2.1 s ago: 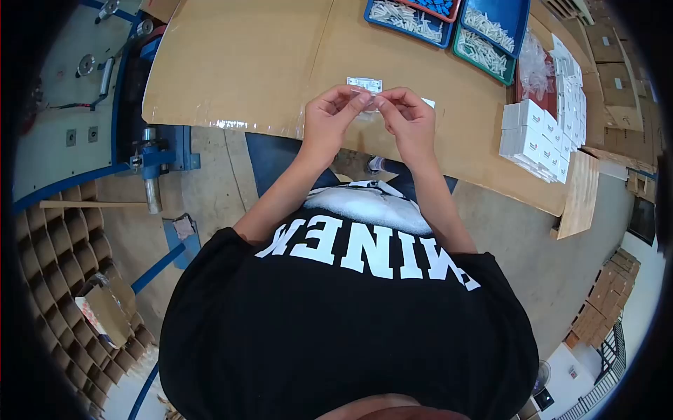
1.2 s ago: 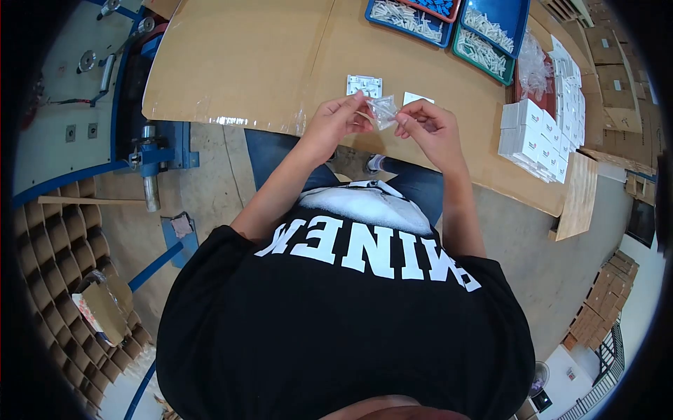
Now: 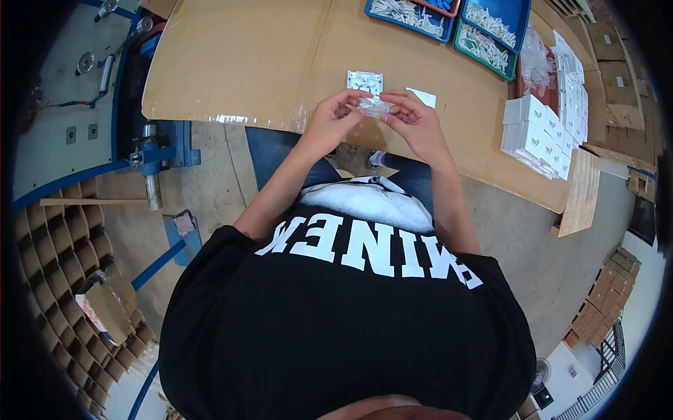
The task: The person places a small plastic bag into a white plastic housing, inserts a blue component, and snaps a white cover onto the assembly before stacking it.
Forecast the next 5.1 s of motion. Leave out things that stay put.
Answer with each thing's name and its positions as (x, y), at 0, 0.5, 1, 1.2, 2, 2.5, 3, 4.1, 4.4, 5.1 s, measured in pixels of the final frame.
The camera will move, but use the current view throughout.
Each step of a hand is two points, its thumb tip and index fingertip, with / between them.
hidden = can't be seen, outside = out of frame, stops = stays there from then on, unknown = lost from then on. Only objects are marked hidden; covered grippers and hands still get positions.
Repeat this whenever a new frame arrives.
small clear plastic bag: (374, 107) (371, 115) (366, 89) (365, 90) (367, 92) (372, 88) stops
small blue component: hidden hidden hidden hidden hidden hidden hidden outside (391, 59) (358, 72)
left hand: (368, 111)/(371, 96) (361, 115)/(364, 108) (361, 85)/(360, 81) (360, 93)/(358, 88) (362, 107)/(357, 93) (363, 105)/(361, 76) (365, 102)/(356, 63) (360, 101)/(351, 65) stops
right hand: (383, 118)/(380, 98) (379, 121)/(375, 116) (375, 88)/(376, 86) (375, 90)/(378, 88) (379, 98)/(377, 96) (386, 94)/(384, 92) outside outside (400, 58)/(395, 52) (361, 78)/(358, 67)

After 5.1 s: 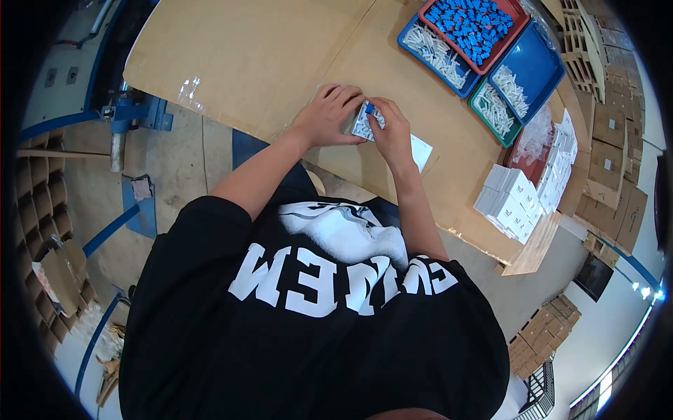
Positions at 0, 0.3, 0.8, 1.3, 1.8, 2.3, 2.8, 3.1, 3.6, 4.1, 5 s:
small clear plastic bag: (375, 125) (375, 125) (375, 125) (375, 125) (375, 125) (375, 125) (382, 115) (395, 144) (395, 157) (396, 168) hidden
white plastic housing: (367, 123) (366, 123) (365, 124) (365, 124) (365, 122) (375, 122) (383, 113) (396, 143) (397, 156) (397, 167) (378, 153)
white square cover: (420, 152) (420, 152) (420, 152) (420, 152) (420, 152) (415, 156) (427, 164) (446, 175) (453, 169) (463, 177) (401, 176)
small blue component: (369, 108) (366, 109) (367, 108) (368, 109) (367, 108) (368, 109) (374, 100) (395, 122) (407, 136) (413, 148) hidden
left hand: (363, 139)/(365, 99) (361, 138)/(365, 98) (363, 141)/(365, 101) (363, 142)/(364, 101) (361, 140)/(365, 100) (364, 141)/(365, 99) (372, 126)/(376, 96) (393, 151)/(397, 112) (402, 168)/(405, 130) (395, 150)/(410, 139) (380, 125)/(405, 142)
right hand: (370, 115)/(372, 104) (369, 116)/(369, 103) (369, 118)/(371, 107) (370, 120)/(370, 110) (369, 121)/(368, 110) (412, 161)/(434, 165) (438, 167)/(450, 161) (462, 174)/(459, 159) (479, 175)/(473, 145) (490, 180)/(472, 146) (374, 190)/(399, 156)

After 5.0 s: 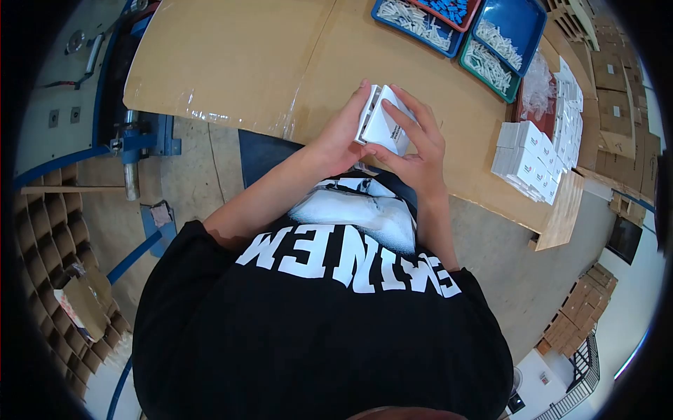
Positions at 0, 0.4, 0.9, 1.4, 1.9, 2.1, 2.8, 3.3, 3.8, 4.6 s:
white plastic housing: (370, 115) (367, 118) (368, 119) (384, 93) (392, 107) (386, 112) (367, 79) outside outside outside
white square cover: (389, 121) (386, 122) (384, 123) (392, 99) (392, 121) (386, 124) (366, 77) outside outside outside
left hand: (361, 82)/(394, 97) (366, 84)/(393, 98) (362, 89)/(390, 103) (371, 85)/(386, 74) (386, 116)/(394, 99) (382, 114)/(390, 99) (325, 69)/(330, 79) (271, 44)/(261, 30) (277, 42)/(261, 27) (278, 39)/(263, 25)

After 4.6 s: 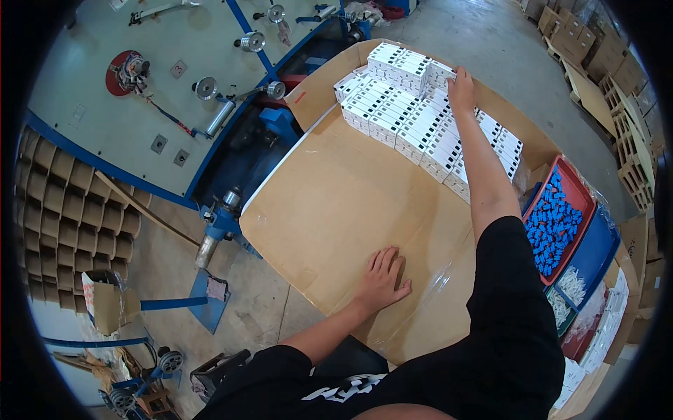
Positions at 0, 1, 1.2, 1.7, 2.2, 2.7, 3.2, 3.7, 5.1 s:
white plastic housing: hidden (556, 400) (556, 400) (552, 408) (542, 408) (474, 380) (477, 398) (474, 391) (474, 384)
white square cover: hidden (559, 399) (559, 399) (555, 406) (543, 409) (480, 382) (481, 400) (477, 393) (477, 384)
left hand: (409, 280)/(401, 259) (412, 290)/(411, 272) (410, 289)/(410, 273) (408, 287)/(408, 271) (438, 302)/(443, 279) (482, 384)/(493, 365) (484, 396)/(491, 388) (479, 390)/(486, 384) (473, 393)/(485, 367)
right hand: (449, 78)/(455, 70) (537, 391)/(539, 390) (556, 407)/(547, 412) (549, 412)/(546, 411) outside/(545, 413) (489, 393)/(504, 380) outside/(494, 393) (465, 416)/(489, 390) (466, 402)/(482, 386)

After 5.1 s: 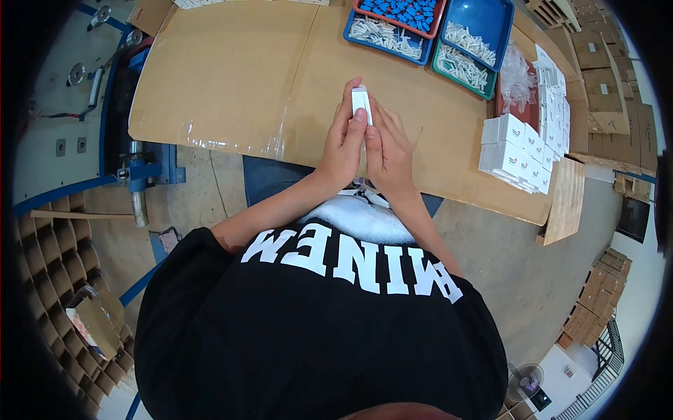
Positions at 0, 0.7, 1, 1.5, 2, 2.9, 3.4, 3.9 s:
white plastic housing: (360, 105) (375, 108) (365, 109) (351, 110) (370, 97) (366, 121) (344, 91) (345, 95)
white square cover: (366, 106) (383, 106) (376, 109) (361, 106) (381, 96) (379, 120) (365, 100) (359, 102)
left hand: (361, 110)/(359, 81) (384, 135)/(371, 76) (380, 155)/(358, 65) (355, 137)/(351, 73) (384, 127)/(358, 59) (359, 92)/(389, 101) (350, 85)/(370, 84) (343, 82)/(370, 93)
right hand: (365, 129)/(370, 101) (391, 105)/(372, 97) (367, 104)/(361, 87) (360, 106)/(341, 103) (389, 92)/(367, 104) (365, 157)/(379, 89) (387, 101)/(383, 71) (364, 123)/(363, 92)

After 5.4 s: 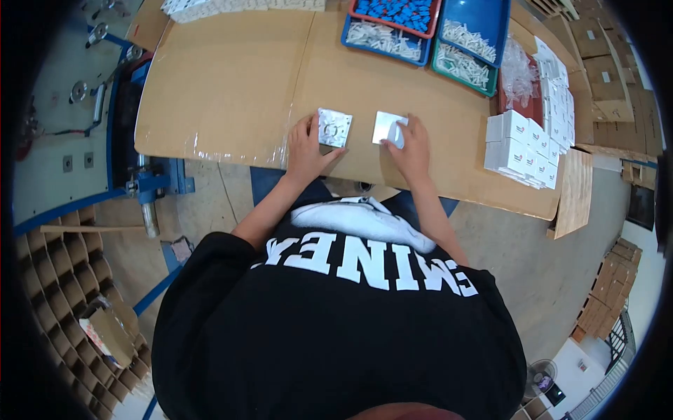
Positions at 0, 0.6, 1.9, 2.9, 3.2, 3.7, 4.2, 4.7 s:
white plastic housing: (333, 128) (343, 115) stops
small clear plastic bag: hidden hidden (487, 80) (403, 111) (391, 108) (385, 107) (381, 113) (385, 119)
left hand: (344, 152)/(318, 112) (356, 136)/(325, 98) (350, 98)/(350, 91) (383, 110)/(386, 111) (386, 111)/(387, 111) (386, 118)/(385, 120) (379, 104)/(382, 110) (395, 116)/(382, 89)
right hand: (388, 139)/(400, 123) (497, 83)/(500, 79) (503, 97)/(496, 93) (420, 112)/(415, 115) (393, 123)/(396, 110) (394, 120)/(388, 116) (397, 118)/(393, 109) (404, 119)/(414, 112)

